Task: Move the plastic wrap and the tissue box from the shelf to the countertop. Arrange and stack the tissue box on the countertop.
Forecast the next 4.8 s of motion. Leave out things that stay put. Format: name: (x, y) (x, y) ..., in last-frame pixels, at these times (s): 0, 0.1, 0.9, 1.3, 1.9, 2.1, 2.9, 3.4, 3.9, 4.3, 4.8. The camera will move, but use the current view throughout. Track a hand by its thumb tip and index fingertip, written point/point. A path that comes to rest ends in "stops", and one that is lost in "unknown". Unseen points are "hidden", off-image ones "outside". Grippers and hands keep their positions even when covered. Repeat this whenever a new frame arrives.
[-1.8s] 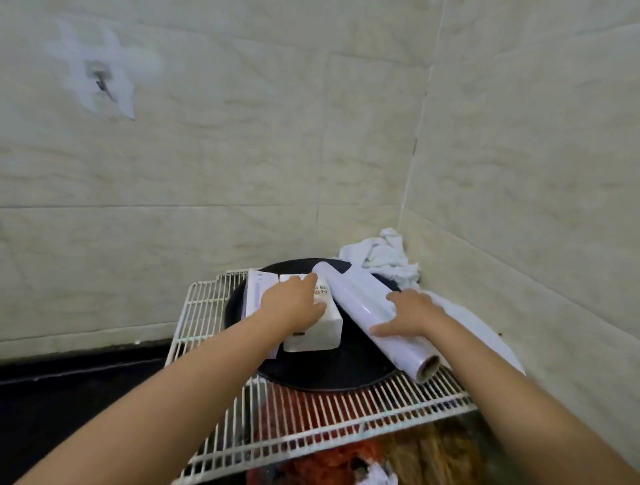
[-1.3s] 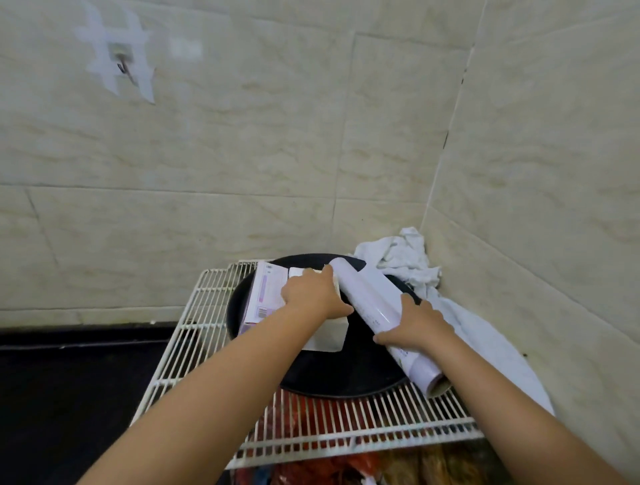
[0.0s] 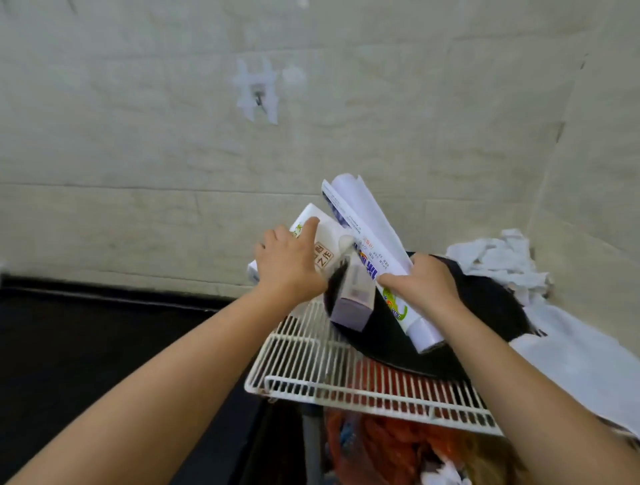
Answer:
full white tissue pack: (305, 252) (248, 263) outside outside (79, 344) (81, 342) stops
thick plastic wrap roll: (385, 262) (329, 259) (29, 351) (117, 351) (136, 349) (134, 347) (127, 359) stops
white printed paper wrapper: (373, 261) (319, 257) (19, 354) (115, 353) (136, 355) (142, 349) (149, 353) stops
long lilac cardboard box: (355, 296) (355, 296) (355, 296) (355, 296) (355, 296) (355, 296) (355, 296) (353, 283) (367, 291) (297, 286) (26, 374)
left hand: (325, 265)/(311, 216) (266, 276)/(251, 232) outside (5, 365)/outside (84, 349)/(82, 329) (83, 351)/(89, 328) (207, 383)/(225, 360) (340, 309)/(330, 291) (373, 296)/(365, 275) (303, 290)/(287, 269) (6, 389)/outside
right hand: (377, 279)/(399, 275) (322, 278)/(343, 272) (6, 375)/(45, 357) (103, 364)/(126, 356) (120, 369)/(140, 367) (114, 370)/(141, 362) (207, 406)/(252, 384) (375, 386)/(411, 361) (421, 318)/(439, 298) (344, 299)/(351, 276) (90, 350)/(108, 326)

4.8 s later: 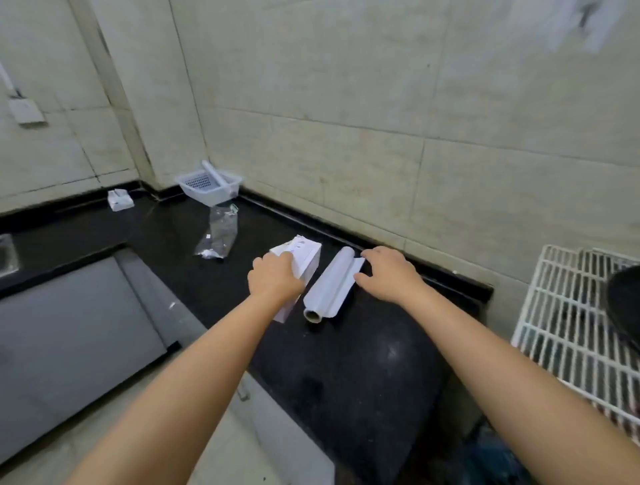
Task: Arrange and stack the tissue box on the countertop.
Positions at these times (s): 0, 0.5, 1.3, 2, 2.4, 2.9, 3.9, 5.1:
full white tissue pack: (297, 255) (297, 255) (297, 255) (293, 254) (267, 238) (161, 207) (134, 188) (135, 190)
long lilac cardboard box: (296, 272) (215, 276) (248, 266) (231, 261) stops
flattened white tissue pack: (120, 199) (120, 199) (120, 199) (120, 199) (120, 199) (120, 199) (120, 199) (111, 189)
left hand: (295, 281)/(288, 260) (217, 286)/(219, 268) (250, 288)/(252, 273) (233, 237)/(240, 228) (217, 224)/(220, 216) (122, 211)/(121, 205) (101, 200)/(101, 197) (104, 198)/(104, 196)
right hand: (356, 273)/(363, 256) (254, 274)/(268, 264) (280, 277)/(291, 273) (278, 250)/(302, 246) (255, 237)/(272, 230) (152, 214)/(163, 201) (128, 192)/(137, 184) (129, 192)/(137, 186)

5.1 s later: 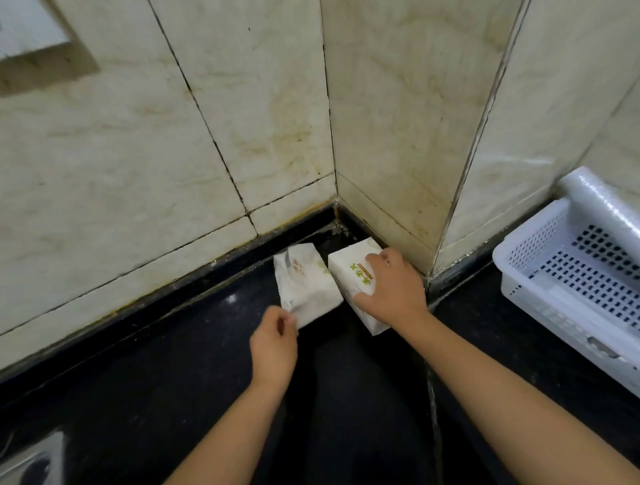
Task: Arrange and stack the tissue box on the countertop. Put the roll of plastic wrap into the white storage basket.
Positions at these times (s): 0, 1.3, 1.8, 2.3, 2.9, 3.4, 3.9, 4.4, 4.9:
full white tissue pack: (367, 283) (385, 287) (303, 257) (298, 245) stops
flattened white tissue pack: (306, 284) (312, 270) (298, 328) (340, 288) (338, 282) stops
left hand: (287, 316)/(294, 327) (278, 279)/(282, 273) (254, 327)/(260, 322) (300, 286)/(303, 291) (338, 366)/(328, 328) unknown
right hand: (355, 296)/(368, 259) (386, 319)/(388, 260) (316, 270)/(289, 234) (339, 250)/(326, 230) (472, 432)/(446, 364) unknown

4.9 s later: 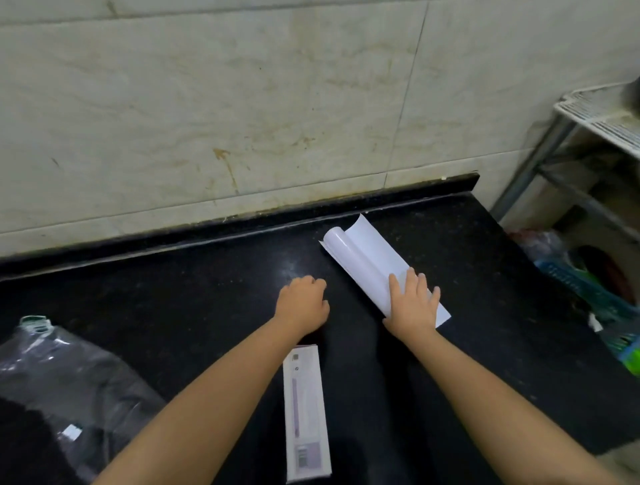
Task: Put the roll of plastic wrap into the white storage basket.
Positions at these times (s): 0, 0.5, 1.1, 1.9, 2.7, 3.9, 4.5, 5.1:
thick plastic wrap roll: (368, 277) (386, 286) (99, 445) outside outside outside outside outside
white printed paper wrapper: (388, 261) (385, 288) (86, 480) outside outside outside stops
left hand: (323, 296)/(319, 286) (334, 305)/(324, 288) outside outside outside outside outside outside
right hand: (382, 319)/(393, 271) (392, 312)/(403, 295) (177, 445)/(165, 410) outside outside outside outside outside

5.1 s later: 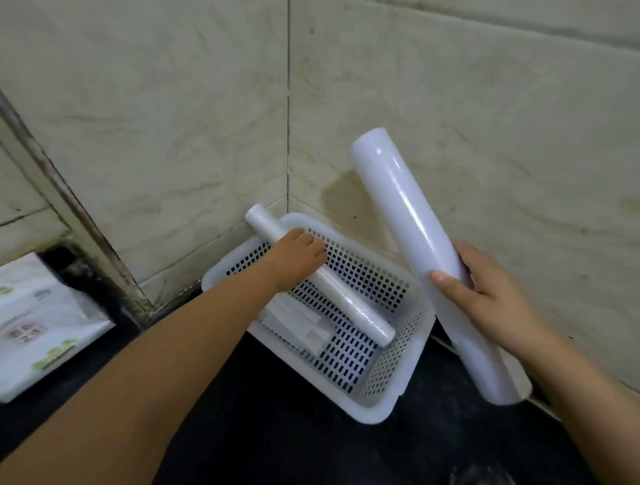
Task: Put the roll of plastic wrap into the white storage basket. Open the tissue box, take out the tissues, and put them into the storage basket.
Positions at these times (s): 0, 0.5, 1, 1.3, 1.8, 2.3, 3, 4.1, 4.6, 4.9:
thick plastic wrap roll: (438, 268) (339, 241) (332, 257) (330, 258) (335, 263) stops
thin plastic wrap roll: (320, 275) (307, 280) (318, 275) stops
left hand: (303, 266)/(323, 253) (264, 290)/(287, 277) (277, 283)/(299, 269) (303, 291)/(317, 276) outside unknown
right hand: (431, 271)/(421, 245) (330, 246)/(333, 224) (350, 276)/(341, 247) (377, 312)/(364, 288) outside unknown

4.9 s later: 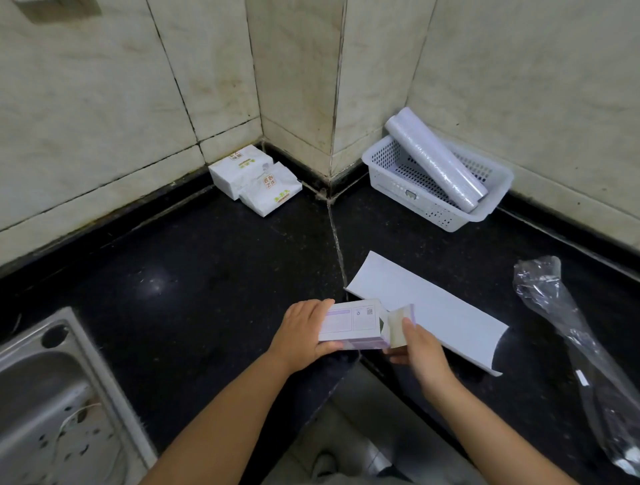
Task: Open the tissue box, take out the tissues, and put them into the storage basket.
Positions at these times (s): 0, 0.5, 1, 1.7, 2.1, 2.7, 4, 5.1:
long lilac cardboard box: (340, 324) (338, 319) (332, 317) (320, 317) (311, 330) (313, 335) (313, 324) (287, 316)
translucent blue-edged bundle of bags: hidden hidden (371, 310) (356, 303) (343, 312) (352, 325) hidden (405, 337)
left hand: (346, 338)/(333, 297) (334, 332)/(325, 295) (329, 332)/(318, 295) (321, 334)/(311, 296) (317, 349)/(309, 306) (317, 351)/(309, 304) (316, 341)/(309, 306) (378, 282)/(380, 255)
right hand: (404, 317)/(385, 321) (386, 351)/(373, 320) (375, 331)/(367, 325) (364, 308)/(348, 273) (354, 302)/(352, 316) (353, 299)/(342, 296) (343, 295)/(350, 312) (445, 329)/(442, 330)

